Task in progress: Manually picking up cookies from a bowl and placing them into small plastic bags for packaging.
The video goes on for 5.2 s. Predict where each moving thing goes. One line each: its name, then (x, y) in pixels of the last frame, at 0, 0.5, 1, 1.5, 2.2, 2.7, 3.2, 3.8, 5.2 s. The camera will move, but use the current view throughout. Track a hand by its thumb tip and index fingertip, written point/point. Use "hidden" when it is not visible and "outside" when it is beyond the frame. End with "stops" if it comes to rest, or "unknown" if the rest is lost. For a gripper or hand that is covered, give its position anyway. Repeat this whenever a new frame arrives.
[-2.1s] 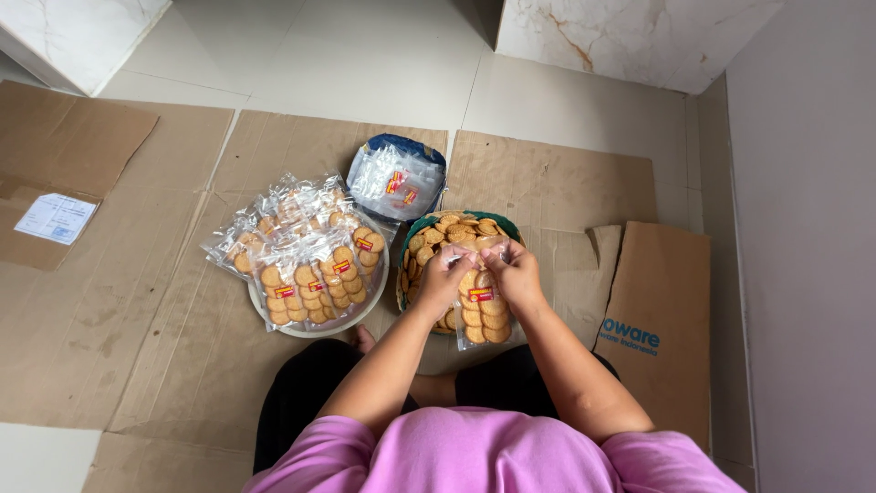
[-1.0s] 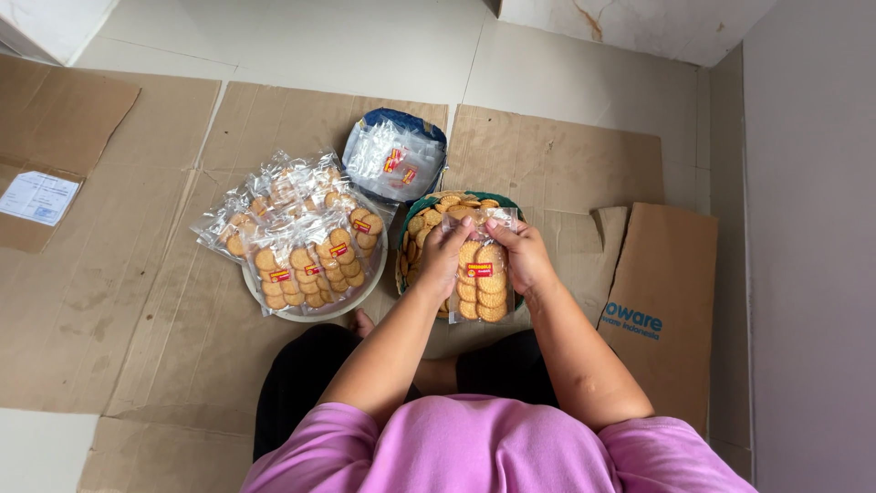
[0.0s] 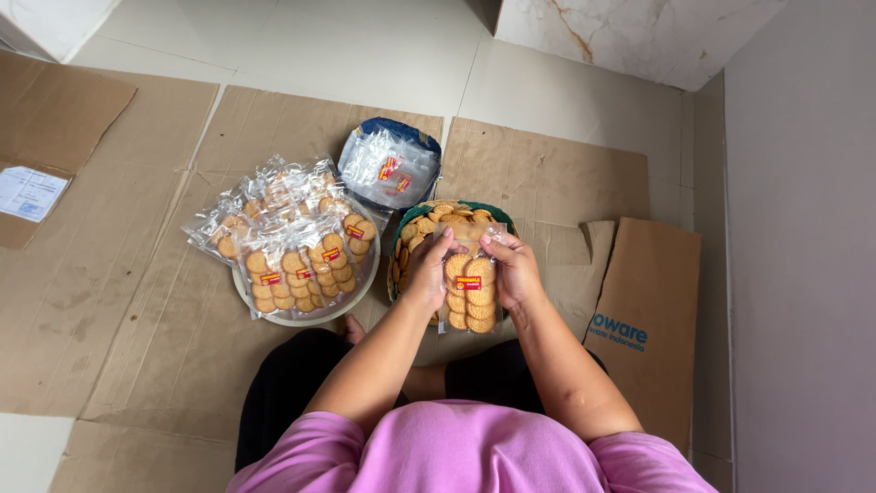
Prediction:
clear bag full of cookies: (469, 283) (470, 290) (465, 287) (466, 290) (465, 288) (466, 293) (465, 287) (400, 275) (331, 222)
clear plastic bag with red label: (386, 168) (386, 168) (386, 168) (386, 168) (386, 168) (386, 168) (386, 168) (386, 168) (381, 146)
left hand: (449, 230)/(454, 248) (467, 245)/(465, 252) (441, 236)/(441, 250) (455, 241)/(454, 252) (458, 242)/(453, 252) (466, 248)/(462, 253) (450, 241)/(450, 250) (391, 245)/(389, 245) (357, 242)/(342, 208)
right hand: (481, 234)/(483, 240) (472, 246)/(479, 249) (487, 234)/(491, 247) (475, 239)/(480, 248) (474, 236)/(479, 247) (471, 244)/(475, 254) (488, 236)/(489, 250) (479, 265)/(485, 273) (403, 183)/(411, 143)

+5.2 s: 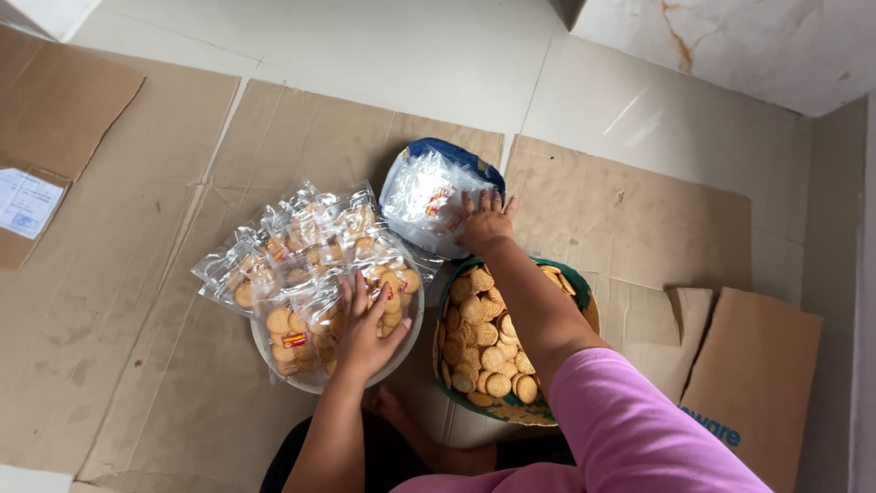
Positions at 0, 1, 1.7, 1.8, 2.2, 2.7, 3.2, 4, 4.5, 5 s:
clear bag full of cookies: (379, 296) (400, 339) stops
clear plastic bag with red label: (437, 204) (474, 384) (517, 469) (516, 474) outside outside (547, 464) (496, 446) (462, 404) (489, 432)
round golden cookie: hidden hidden hidden hidden hidden hidden hidden hidden (517, 339) (543, 338)
left hand: (411, 326)/(394, 286) (411, 319)/(461, 303) (459, 344)/(537, 343) (458, 345)/(541, 345) (479, 359)/(548, 363) (517, 432)/(553, 387) (497, 412)/(521, 369) (461, 364)/(496, 347) (425, 347)/(465, 343) (456, 362)/(503, 365)
right hand: (457, 240)/(468, 195) (513, 402)/(513, 365) (513, 391)/(519, 361) (515, 392)/(524, 363) (527, 396)/(534, 391) (553, 427)/(557, 416) (576, 419)/(576, 403) (515, 358)/(508, 351) (521, 369)/(506, 343) (543, 341)/(551, 317)

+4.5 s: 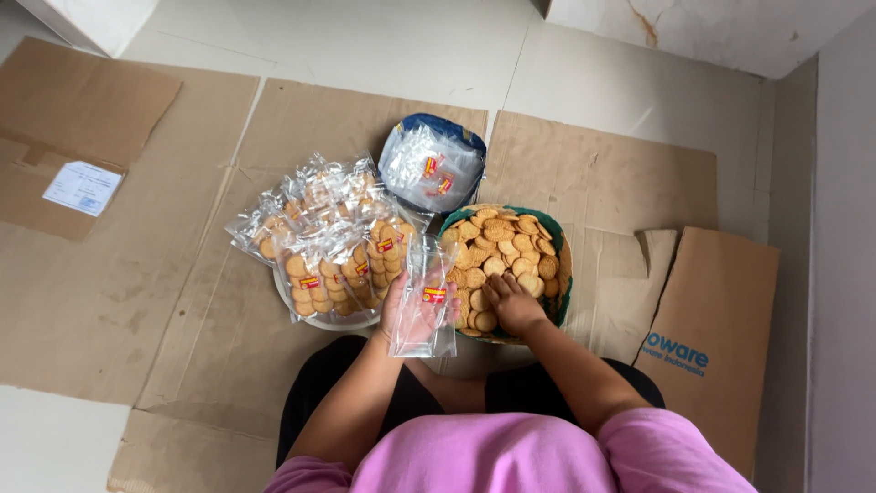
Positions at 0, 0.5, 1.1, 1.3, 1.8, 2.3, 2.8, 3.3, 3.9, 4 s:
clear plastic bag with red label: (426, 297) (445, 314) (465, 349) (461, 305) (470, 299) (465, 300) (454, 279) (454, 274) (458, 267) (460, 270)
round golden cookie: (495, 281) (513, 270) (468, 339) (477, 297) (485, 289) (466, 298) (445, 282) (445, 276) stops
round pale golden cookie: hidden hidden hidden hidden hidden hidden hidden (525, 282) (537, 264) (548, 251)
left hand: (402, 268)/(438, 266) (428, 279)/(473, 286) (460, 301)/(501, 322) (404, 277)/(475, 283) (460, 319)/(460, 289) (459, 315)/(456, 294) (443, 303)/(435, 286) (443, 297)/(435, 281) stops
right hand: (498, 307)/(486, 285) (513, 272)/(521, 252) (498, 347)/(481, 331) (500, 314)/(486, 290) (501, 304)/(502, 285) (508, 304)/(486, 288) (517, 260)/(516, 250) (524, 301)/(519, 286) (542, 271)/(541, 251) (553, 258)/(555, 249)

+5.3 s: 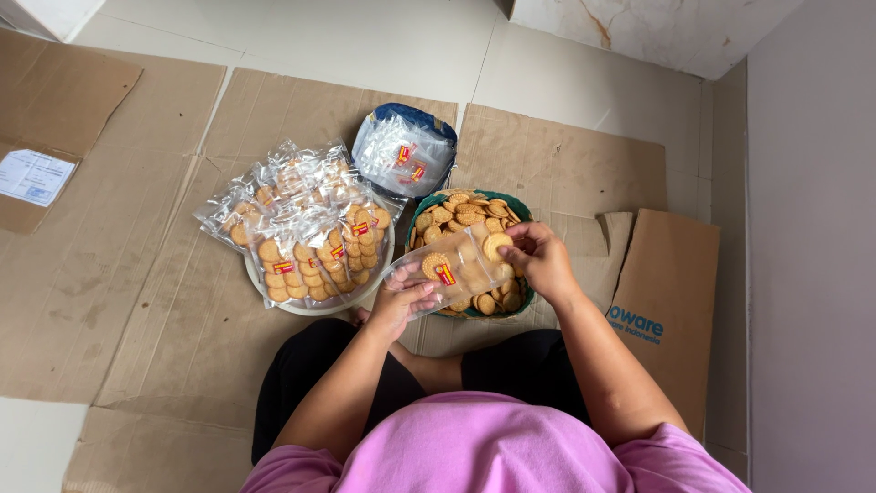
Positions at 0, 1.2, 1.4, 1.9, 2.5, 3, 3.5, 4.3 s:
round pale golden cookie: (497, 246) (467, 276) (463, 280) (460, 280) (453, 279) (452, 277) (444, 280) (444, 293)
left hand: (430, 285)/(423, 264) (435, 278)/(429, 270) (434, 276)/(427, 266) (435, 277)/(426, 269) (426, 277)/(423, 264) (436, 271)/(438, 274) (437, 272)/(441, 273) (434, 271)/(447, 264)
right hand: (499, 251)/(507, 236) (473, 288)/(468, 262) (470, 288)/(468, 266) (470, 287)/(463, 267) (478, 280)/(475, 275) (474, 279)/(467, 268) (461, 285)/(462, 275) (465, 290)/(463, 287)

